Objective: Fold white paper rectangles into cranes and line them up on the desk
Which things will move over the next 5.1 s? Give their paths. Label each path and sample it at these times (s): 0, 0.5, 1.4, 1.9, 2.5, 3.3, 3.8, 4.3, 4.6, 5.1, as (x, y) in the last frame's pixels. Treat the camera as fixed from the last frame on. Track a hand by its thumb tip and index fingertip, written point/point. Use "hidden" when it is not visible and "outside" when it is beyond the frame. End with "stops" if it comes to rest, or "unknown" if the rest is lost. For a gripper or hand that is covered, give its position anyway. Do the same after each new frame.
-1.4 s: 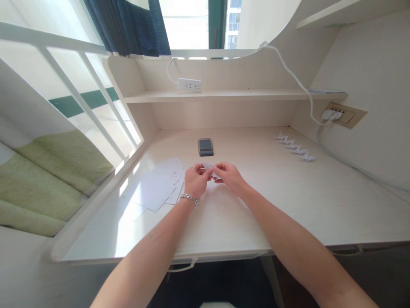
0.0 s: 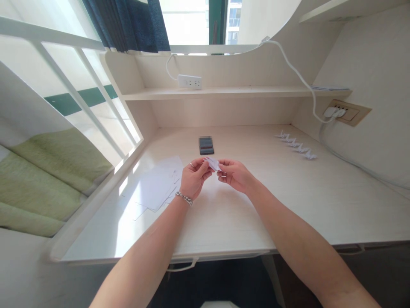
left hand: (209, 163)/(207, 161) (214, 168)/(206, 165) (215, 168)/(213, 171) (215, 169)/(213, 173) (214, 167)/(212, 171) (217, 169)/(212, 172) (215, 167)/(212, 170) (216, 171)/(212, 174) (213, 166)/(211, 166) (214, 168)/(213, 169)
right hand: (217, 166)/(216, 166) (215, 165)/(213, 167) (213, 171)/(214, 177) (215, 168)/(215, 176) (212, 168)/(216, 174) (213, 166)/(216, 171) (215, 165)/(215, 167) (216, 163)/(218, 168) (220, 159)/(222, 165) (215, 167)/(217, 168)

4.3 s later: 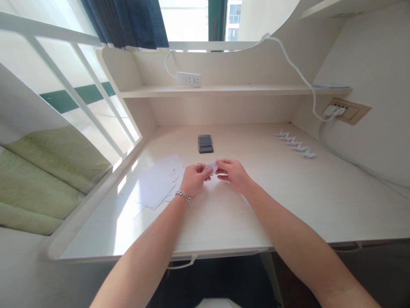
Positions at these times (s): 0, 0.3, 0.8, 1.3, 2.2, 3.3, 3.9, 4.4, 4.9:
left hand: (215, 169)/(211, 172) (213, 165)/(210, 164) (213, 166)/(212, 167) (213, 167)/(210, 161) (213, 167)/(210, 164) stops

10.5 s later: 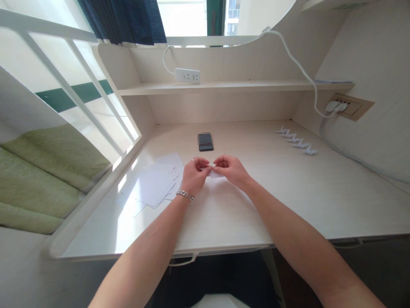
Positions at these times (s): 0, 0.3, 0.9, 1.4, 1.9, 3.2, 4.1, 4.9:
right hand: (212, 169)/(214, 165) (213, 169)/(217, 164) (215, 168)/(218, 162) (215, 167)/(216, 161) (216, 171)/(216, 165) (221, 164)/(218, 160) (214, 163)/(215, 162) (214, 168)/(214, 167)

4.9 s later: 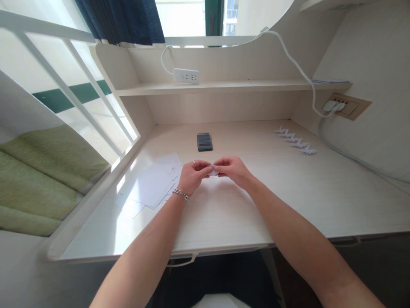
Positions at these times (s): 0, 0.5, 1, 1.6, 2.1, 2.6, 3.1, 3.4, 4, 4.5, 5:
right hand: (213, 168)/(213, 167) (214, 166)/(212, 166) (213, 166)/(211, 166) (212, 167)/(214, 165) (213, 167)/(214, 163) (213, 166)/(214, 161) (214, 168)/(213, 162) (216, 169)/(217, 165) (216, 170)/(216, 166) (218, 165)/(220, 162) (215, 160)/(215, 164)

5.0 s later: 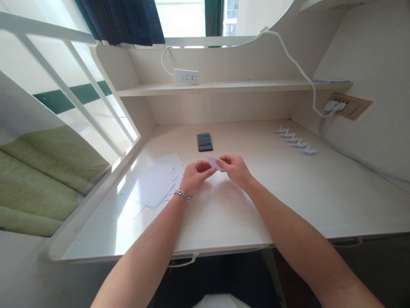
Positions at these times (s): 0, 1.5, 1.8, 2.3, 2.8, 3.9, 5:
partly folded white paper crane: (213, 163) (213, 168) (210, 171) (210, 167) (211, 167) (213, 171) (213, 170)
right hand: (215, 160)/(216, 164) (212, 168)/(211, 164) (212, 169)/(212, 167) (212, 167)/(212, 163) (213, 166)/(212, 164) (212, 170)/(213, 168) (214, 170)/(213, 167)

